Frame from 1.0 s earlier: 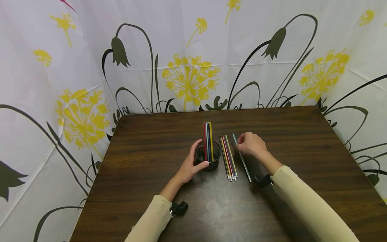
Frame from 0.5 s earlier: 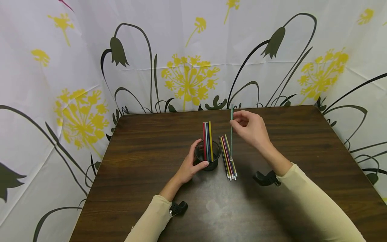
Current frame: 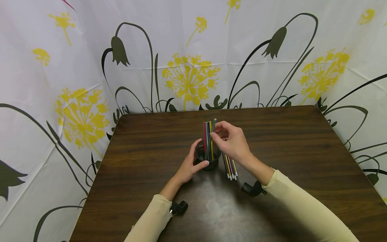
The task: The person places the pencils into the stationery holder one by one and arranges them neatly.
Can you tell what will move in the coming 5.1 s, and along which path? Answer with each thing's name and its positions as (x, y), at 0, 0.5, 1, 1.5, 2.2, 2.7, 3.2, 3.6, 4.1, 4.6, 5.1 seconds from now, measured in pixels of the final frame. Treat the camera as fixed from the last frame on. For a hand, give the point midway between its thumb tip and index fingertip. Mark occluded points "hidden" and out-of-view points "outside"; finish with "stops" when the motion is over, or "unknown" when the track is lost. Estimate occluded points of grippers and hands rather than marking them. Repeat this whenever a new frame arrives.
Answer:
teal pencil: (213, 138) (205, 145) (204, 145) (202, 142) stops
right hand: (205, 132) (198, 143) (196, 144) (195, 140) (195, 137) (196, 136) (196, 136) (199, 137) (219, 137) (222, 148) (226, 150)

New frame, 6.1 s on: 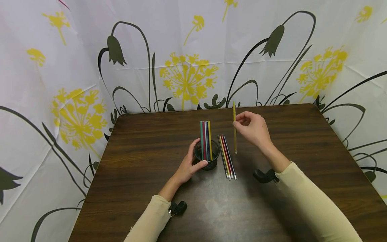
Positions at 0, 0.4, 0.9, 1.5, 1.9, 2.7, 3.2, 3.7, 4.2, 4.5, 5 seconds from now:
yellow pencil: (235, 128) (221, 129) (212, 142) (211, 144) (210, 142) stops
right hand: (227, 123) (214, 125) (205, 143) (203, 145) (203, 143) (202, 140) (202, 140) (202, 139) (205, 135) (215, 135) (220, 149)

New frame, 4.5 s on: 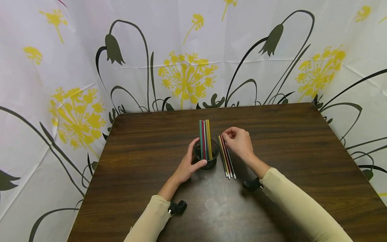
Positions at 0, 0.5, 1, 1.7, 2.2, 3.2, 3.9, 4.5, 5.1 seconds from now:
dark blue pencil: (229, 157) (229, 156) (233, 159) (236, 160) (233, 140) (207, 139) stops
right hand: (215, 135) (219, 148) (221, 151) (226, 152) (224, 133) (200, 139) (199, 142) (198, 140) (199, 139)

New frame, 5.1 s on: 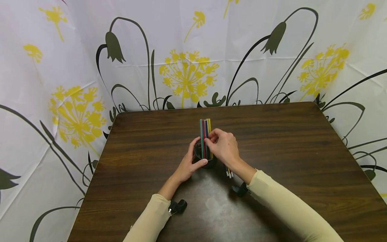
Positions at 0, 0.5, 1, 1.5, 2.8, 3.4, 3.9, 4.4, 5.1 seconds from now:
red pencil: (227, 155) (227, 155) (227, 155) (227, 155) (230, 158) (234, 158) (234, 147) (226, 125) (207, 140)
right hand: (200, 138) (200, 139) (200, 141) (212, 133) (220, 149) (224, 149) (223, 138) (218, 121) (201, 139)

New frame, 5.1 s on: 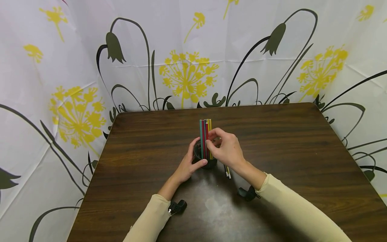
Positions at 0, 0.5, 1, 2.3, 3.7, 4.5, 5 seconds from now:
right hand: (200, 139) (200, 141) (199, 139) (198, 138) (214, 138) (216, 147) (220, 150)

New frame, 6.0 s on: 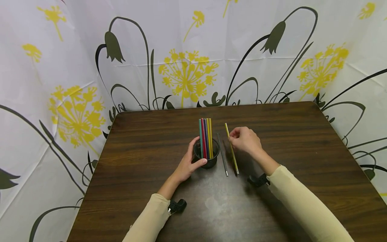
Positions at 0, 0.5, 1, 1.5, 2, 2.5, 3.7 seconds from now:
yellow pencil: (232, 149) (224, 126) (213, 137) (211, 143) (210, 141) (209, 139) (209, 138)
right hand: (222, 137) (217, 120) (206, 135) (204, 141) (203, 139) (201, 136) (201, 136)

